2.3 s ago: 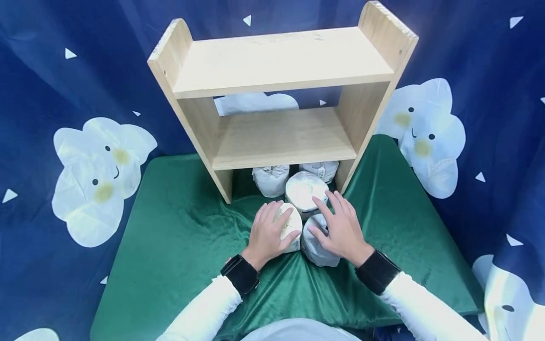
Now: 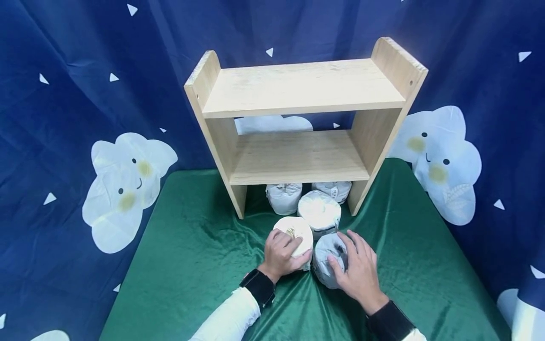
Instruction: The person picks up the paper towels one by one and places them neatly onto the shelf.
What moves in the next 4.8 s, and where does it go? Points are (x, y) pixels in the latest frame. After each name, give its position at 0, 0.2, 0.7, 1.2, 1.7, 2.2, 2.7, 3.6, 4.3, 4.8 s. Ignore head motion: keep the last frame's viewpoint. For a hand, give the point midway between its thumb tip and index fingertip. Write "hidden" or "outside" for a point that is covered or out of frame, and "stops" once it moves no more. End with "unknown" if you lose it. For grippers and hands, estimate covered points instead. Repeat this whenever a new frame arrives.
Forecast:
cream-wrapped paper roll: (293, 242) (292, 241) (289, 231) (283, 217) (280, 202) (277, 189) (271, 174) (261, 158) (252, 148) (250, 147)
left hand: (306, 245) (306, 243) (302, 233) (297, 220) (294, 207) (291, 193) (285, 175) (275, 153) (266, 141) (264, 136)
right hand: (334, 246) (334, 245) (335, 240) (337, 237) (338, 234) (338, 234) (338, 233) (340, 235) (346, 239) (349, 241)

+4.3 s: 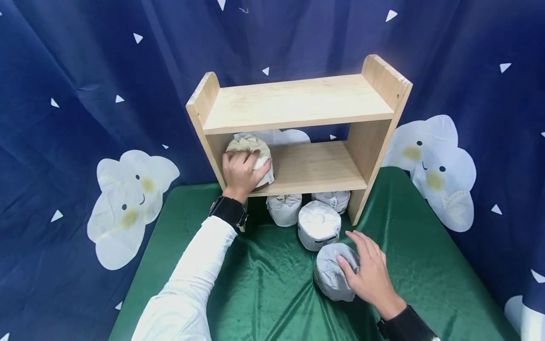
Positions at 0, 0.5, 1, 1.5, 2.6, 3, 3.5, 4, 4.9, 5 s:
left hand: (263, 153) (261, 149) (261, 148) (261, 149) (260, 150) (266, 168) (272, 190) (271, 211) (258, 226) (257, 227)
right hand: (344, 247) (347, 249) (349, 252) (348, 256) (347, 260) (343, 248) (333, 230) (322, 220) (305, 229) (304, 229)

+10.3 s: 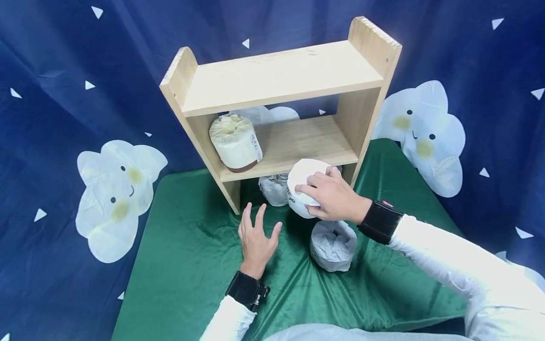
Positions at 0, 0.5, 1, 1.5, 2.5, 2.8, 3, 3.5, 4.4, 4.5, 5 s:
large white paper roll with black label: (312, 189) (309, 186) (309, 182) (306, 175) (300, 159) (298, 154) (296, 153) (292, 146) (285, 138) (284, 138) (281, 136)
left hand: (273, 215) (272, 215) (272, 215) (272, 216) (283, 223) (281, 224) unknown
right hand: (302, 198) (300, 197) (300, 192) (297, 185) (289, 166) (287, 161) (284, 158) (281, 150) (271, 139) (270, 138) (267, 135)

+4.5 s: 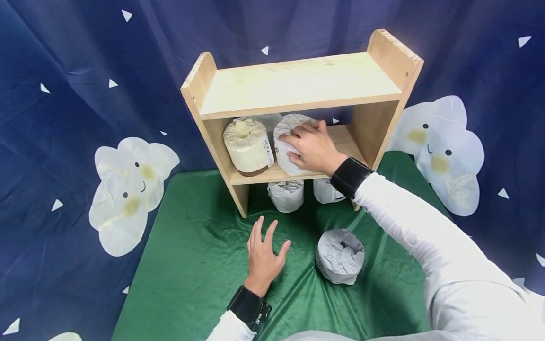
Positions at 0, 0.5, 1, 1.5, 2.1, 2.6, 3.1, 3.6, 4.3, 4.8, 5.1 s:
left hand: (283, 233) (282, 233) (281, 235) (280, 235) (283, 225) (287, 212) (293, 204) (296, 196) (300, 189) stops
right hand: (284, 144) (280, 140) (279, 139) (279, 141) (295, 151) (313, 173) (331, 198) (335, 214) (332, 227) (341, 226) (341, 228)

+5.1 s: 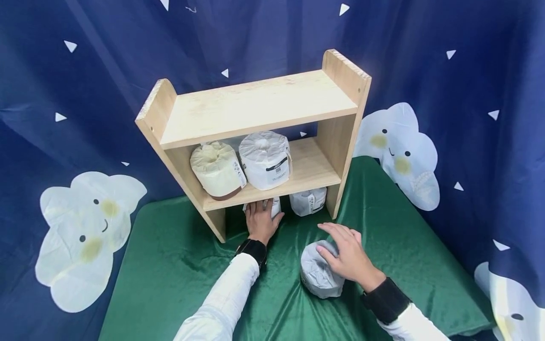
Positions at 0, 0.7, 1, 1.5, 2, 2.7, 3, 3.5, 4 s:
small white-wrapped paper roll: (262, 205) (263, 205) (263, 206) (264, 213) (264, 218) (266, 229) (268, 234) (271, 241) (271, 245)
left hand: (277, 205) (275, 202) (275, 206) (275, 212) (276, 219) (279, 230) (280, 237) (284, 245) (284, 246)
right hand: (319, 239) (318, 241) (317, 242) (316, 244) (311, 246) (307, 249) stops

